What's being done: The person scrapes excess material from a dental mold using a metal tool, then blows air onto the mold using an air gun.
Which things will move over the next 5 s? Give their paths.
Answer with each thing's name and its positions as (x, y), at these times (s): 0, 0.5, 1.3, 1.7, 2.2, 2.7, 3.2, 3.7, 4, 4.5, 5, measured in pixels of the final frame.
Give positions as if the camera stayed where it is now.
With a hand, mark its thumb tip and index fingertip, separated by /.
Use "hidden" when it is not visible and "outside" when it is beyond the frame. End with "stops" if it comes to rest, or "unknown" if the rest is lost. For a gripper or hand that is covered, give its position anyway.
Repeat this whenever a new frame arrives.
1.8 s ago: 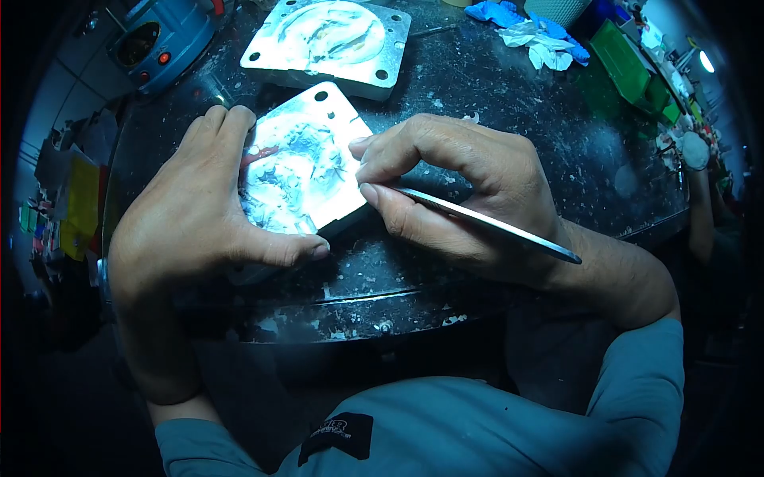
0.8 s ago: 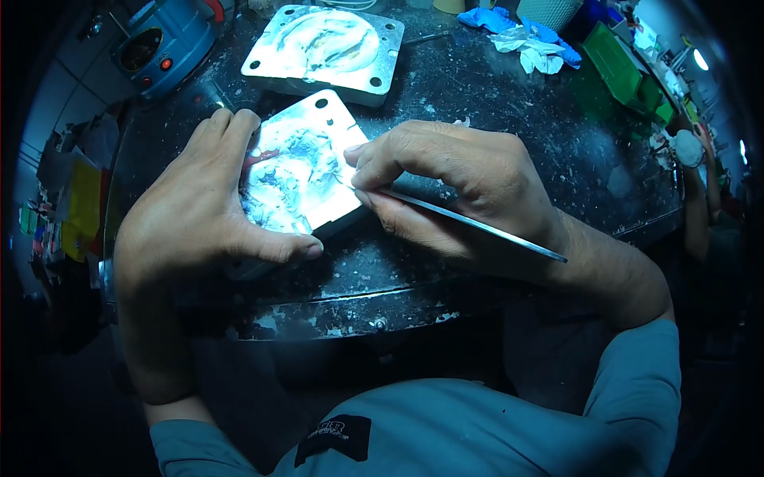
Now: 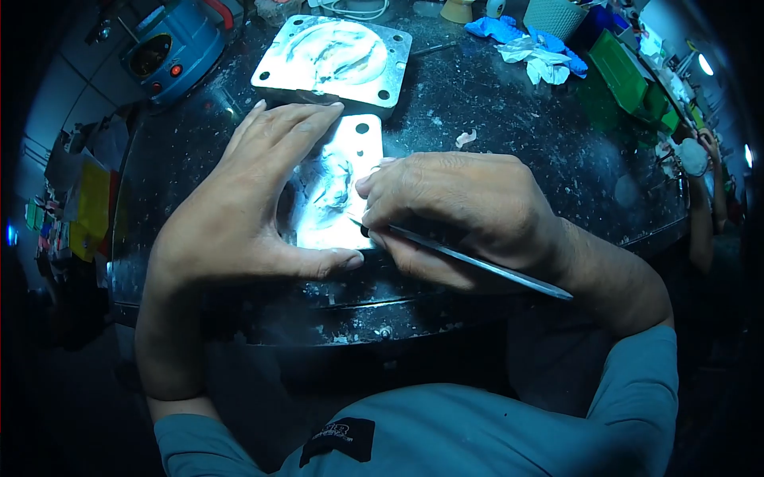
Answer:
square metal dental mold with pink denture: (313, 188) (315, 188) (318, 185) (320, 191) (322, 192) (325, 196) (327, 201) (326, 203) (325, 203) (321, 214) (323, 218)
metal scalpel: (460, 256) (455, 260) (449, 269) (461, 267) (456, 271) (469, 282) (472, 269) (476, 263) (480, 257) (472, 276) (468, 270)
left hand: (328, 266)/(332, 110) (337, 250)/(341, 116) (348, 247)/(345, 118) (346, 254)/(352, 122) (348, 250)/(354, 121) (352, 254)/(363, 124) (354, 250)/(370, 131) (353, 260)/(378, 136) (356, 261)/(378, 136) (335, 270)/(379, 161) (342, 254)/(389, 168)
right hand: (381, 243)/(387, 218) (381, 244)/(390, 221) (394, 245)/(384, 223) (398, 250)/(395, 225) (406, 248)/(393, 229) (412, 250)/(409, 235) (409, 243)/(409, 225) (411, 242)/(411, 223) (411, 234)/(415, 215) (403, 258)/(406, 241) (408, 255)/(402, 236)

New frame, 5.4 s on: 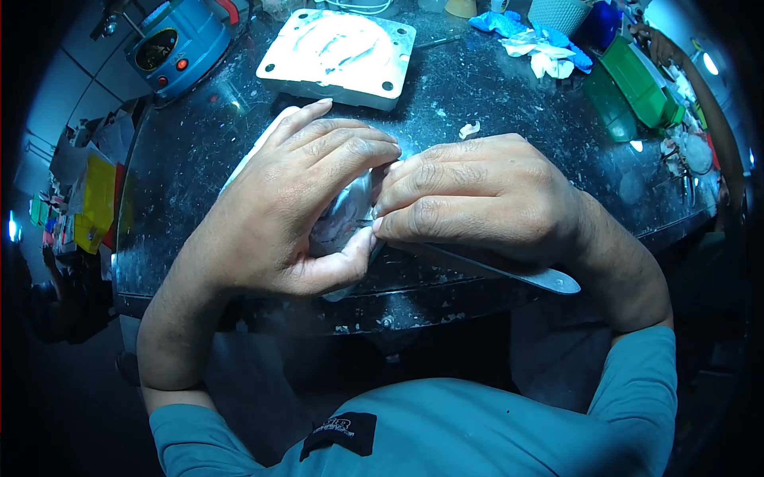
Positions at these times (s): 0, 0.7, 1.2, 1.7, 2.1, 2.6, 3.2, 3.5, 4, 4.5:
square metal dental mold with pink denture: (327, 205) (330, 207) (329, 209) (328, 211) (326, 212) (330, 197) (304, 216) (333, 217) (358, 226) (358, 227)
metal scalpel: (468, 258) (472, 265) (517, 281) (548, 294) (545, 289) (503, 149) (476, 151) (465, 193) (451, 234) (450, 242)
left hand: (342, 240)/(390, 157) (344, 240)/(388, 152) (341, 237)/(394, 167) (321, 273)/(388, 176) (320, 267)/(388, 174) (344, 170)/(358, 126) (297, 140)/(298, 130) (293, 139)/(290, 135) (308, 150)/(316, 146) (309, 258)/(320, 143)
right hand: (407, 244)/(403, 223) (412, 247)/(400, 227) (411, 245)/(410, 234) (410, 245)/(406, 239) (406, 243)/(404, 237) (427, 172)/(413, 149) (418, 162)/(400, 139) (398, 205)/(375, 176) (393, 249)/(379, 223) (389, 254)/(375, 229)

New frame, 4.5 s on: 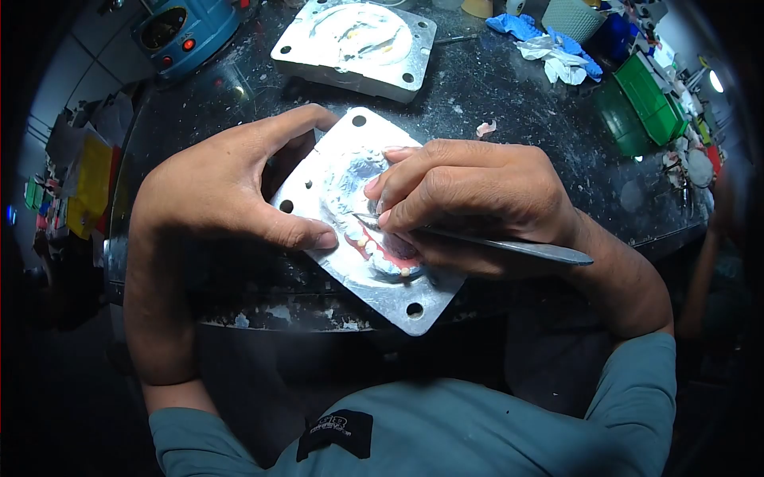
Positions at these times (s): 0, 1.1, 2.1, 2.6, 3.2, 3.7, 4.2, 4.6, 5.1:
square metal dental mold with pink denture: (372, 221) (373, 219) (403, 226) stops
metal scalpel: (473, 240) (491, 218) (510, 202) (506, 213) (511, 204) (505, 231) (510, 226) (506, 233) (502, 248)
left hand: (322, 251)/(333, 131) (325, 252)/(330, 137) (345, 223)/(378, 120) (353, 225)/(376, 122) (367, 280)/(377, 122) (368, 311)/(381, 125) (365, 305)/(378, 124) (369, 306)/(383, 123) (366, 308)/(384, 122)
right hand: (408, 249)/(398, 222) (408, 238)/(402, 203) (447, 217)/(442, 202) (441, 218)/(426, 192) (442, 210)/(431, 190) (433, 211)/(444, 201) (445, 207)/(447, 201) (445, 209)/(449, 199) (440, 219)/(446, 208)

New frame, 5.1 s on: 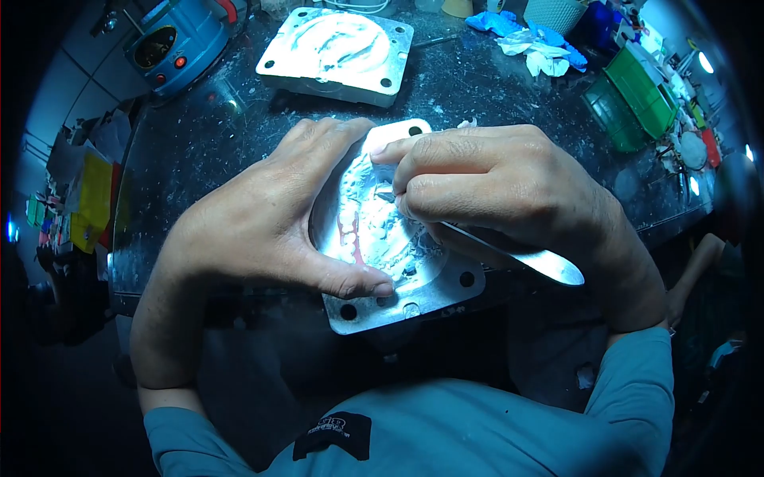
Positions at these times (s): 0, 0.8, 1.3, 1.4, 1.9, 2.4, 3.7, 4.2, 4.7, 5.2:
square metal dental mold with pink denture: (387, 227) (389, 228) (389, 228) (390, 227) (391, 229) (396, 237) (400, 235) stops
metal scalpel: (480, 241) (482, 214) (479, 236) (480, 232) (484, 225) (501, 218) (486, 250) (491, 240) (490, 250) (496, 249)
left hand: (354, 306)/(364, 127) (359, 300)/(358, 128) (359, 305)/(361, 129) (362, 303)/(361, 129) (359, 302)/(363, 132) (388, 321)/(381, 113) (385, 309)/(364, 129) (388, 306)/(357, 140) (397, 305)/(354, 140) (407, 306)/(354, 140)
right hand: (418, 216)/(421, 204) (423, 212)/(403, 193) (420, 213)/(420, 206) (420, 214)/(420, 205) (417, 208)/(420, 199) (434, 213)/(431, 204) (424, 238)/(429, 221) (427, 237)/(425, 220) (427, 242)/(436, 226) (435, 243)/(446, 222)

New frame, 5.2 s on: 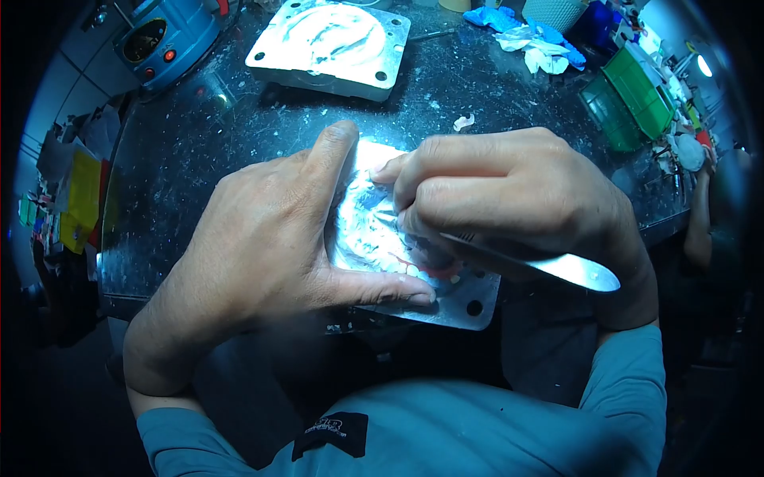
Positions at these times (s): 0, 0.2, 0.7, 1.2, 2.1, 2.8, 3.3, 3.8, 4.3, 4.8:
square metal dental mold with pink denture: (401, 234) (402, 233) (401, 233) (402, 234) (412, 245) stops
metal scalpel: (497, 253) (499, 246) (494, 256) (503, 204) (512, 167) (517, 169) (519, 165) (509, 170) (515, 183) (514, 188)
left hand: (402, 311)/(347, 136) (404, 311)/(343, 139) (405, 306)/(341, 135) (396, 311)/(353, 136) (378, 310)/(393, 126) (378, 312)/(385, 128) (371, 317)/(382, 131) (375, 312)/(385, 130) (373, 314)/(380, 128) (374, 316)/(376, 130)
right hand: (432, 246)/(445, 225) (431, 246)/(442, 226) (421, 239)/(440, 227) (431, 228)/(432, 209) (465, 214)/(456, 193) (459, 212)/(456, 191) (454, 209)/(452, 190) (459, 216)/(447, 194) (442, 216)/(448, 199) (439, 218)/(448, 195)

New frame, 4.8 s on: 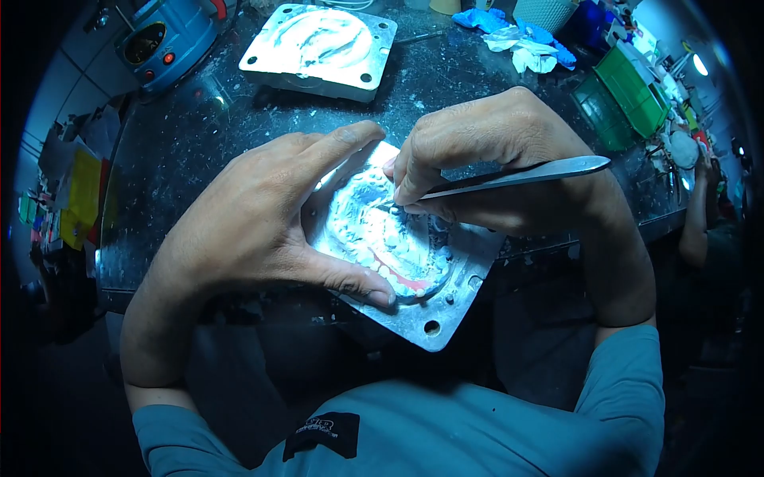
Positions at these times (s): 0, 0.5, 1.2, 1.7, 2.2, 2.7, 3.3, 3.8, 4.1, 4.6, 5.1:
metal scalpel: (489, 181) (490, 164) (483, 159) (488, 172) (489, 216) (490, 118) (503, 121) stops
right hand: (415, 211)/(423, 188) (424, 203)/(418, 188) (423, 207)/(415, 183) (421, 211)/(414, 193) (414, 212)/(409, 196) (429, 173)/(427, 157) (432, 181)/(429, 164) (432, 185)/(433, 173) (435, 178)/(438, 168) (433, 184)/(436, 170) (440, 186)/(440, 169)

